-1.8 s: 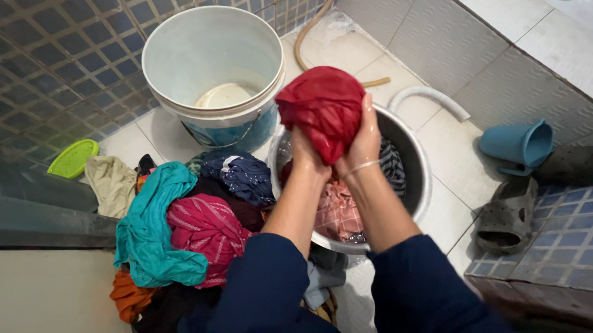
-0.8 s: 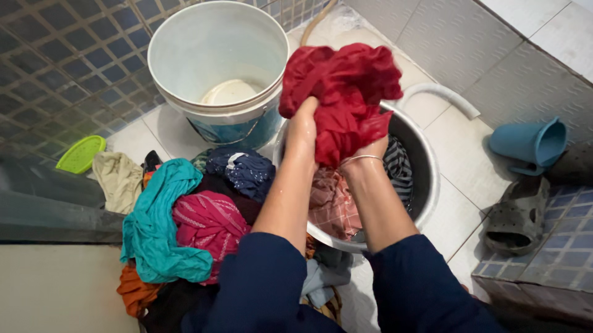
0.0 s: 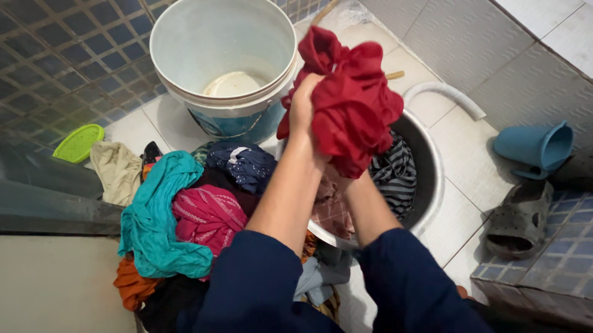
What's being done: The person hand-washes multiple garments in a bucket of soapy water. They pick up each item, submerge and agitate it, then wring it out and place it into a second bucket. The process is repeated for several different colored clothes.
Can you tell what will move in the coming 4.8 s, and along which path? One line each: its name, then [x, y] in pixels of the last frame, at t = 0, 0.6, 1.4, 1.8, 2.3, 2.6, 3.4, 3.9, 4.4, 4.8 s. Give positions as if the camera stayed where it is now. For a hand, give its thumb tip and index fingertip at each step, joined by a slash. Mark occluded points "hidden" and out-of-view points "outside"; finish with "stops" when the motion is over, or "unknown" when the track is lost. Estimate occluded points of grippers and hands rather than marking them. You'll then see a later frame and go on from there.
red garment: [348, 100] [352, 111] [273, 39] [214, 77] stops
pink checked garment: [332, 207] [332, 207] [332, 207] [332, 207] [328, 174] [326, 174] [334, 149] [325, 152] [375, 80] [360, 138]
left hand: [323, 79]/[333, 83] [343, 86]/[343, 81] [207, 40]/[247, 25] [208, 56]/[223, 60] [263, 75]/[273, 79] [290, 97]/[294, 99] [309, 98]/[312, 101] [349, 116]/[330, 92] [365, 144]/[341, 104] [327, 122]/[324, 109]
right hand: [356, 114]/[331, 102] [382, 88]/[361, 79] [308, 8]/[294, 9] [294, 41]/[288, 49] [316, 218]/[309, 192] [328, 200]/[321, 179] [329, 207]/[322, 179] [354, 103]/[363, 97] outside [398, 111]/[403, 113]

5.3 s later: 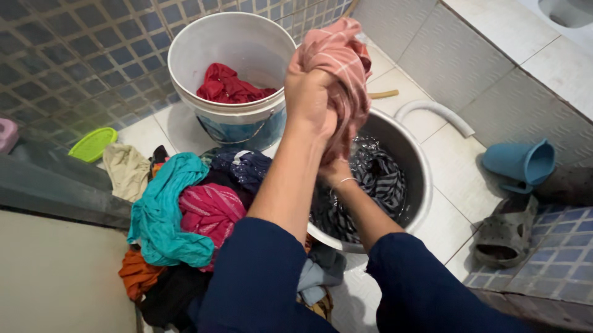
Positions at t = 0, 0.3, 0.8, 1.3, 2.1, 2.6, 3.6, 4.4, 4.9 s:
pink checked garment: [335, 85] [322, 110] [352, 113] [327, 134] [331, 146] [311, 96] [297, 104] [313, 94] [320, 106]
left hand: [343, 64]/[341, 28] [283, 84]/[272, 58] [357, 145]/[327, 67] [339, 130]/[334, 108] [345, 138]/[337, 131] [325, 98]/[316, 90] [278, 78]/[269, 86] [276, 82]/[299, 70] [296, 101]/[299, 101]
right hand: [308, 152]/[334, 123] [374, 100]/[356, 92] [372, 86]/[365, 79] [340, 126]/[337, 77] [339, 90]/[339, 83] [348, 121]/[333, 116] [368, 109]/[333, 96] [371, 106]/[338, 94] [357, 102]/[334, 87]

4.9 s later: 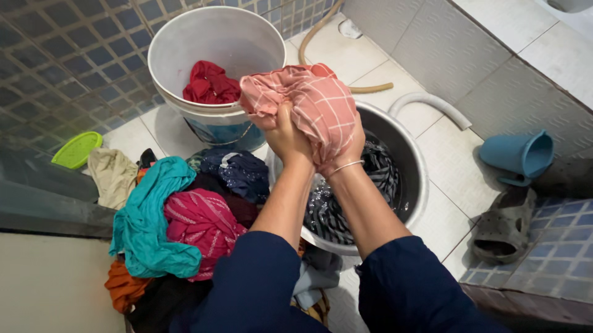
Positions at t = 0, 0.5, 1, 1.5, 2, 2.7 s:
pink checked garment: [310, 106] [289, 97] [227, 79] stops
black and grey striped garment: [369, 183] [369, 183] [369, 183] [349, 181] stops
left hand: [285, 102]/[289, 102] [259, 65]/[277, 71] [215, 70]/[227, 76] [278, 81]/[285, 86] [312, 115]/[314, 120] [318, 121]/[316, 126]
right hand: [348, 102]/[324, 87] [328, 83]/[304, 77] [288, 59]/[280, 64] [344, 231]/[348, 186] [337, 198]/[338, 176] [325, 213]/[321, 192]

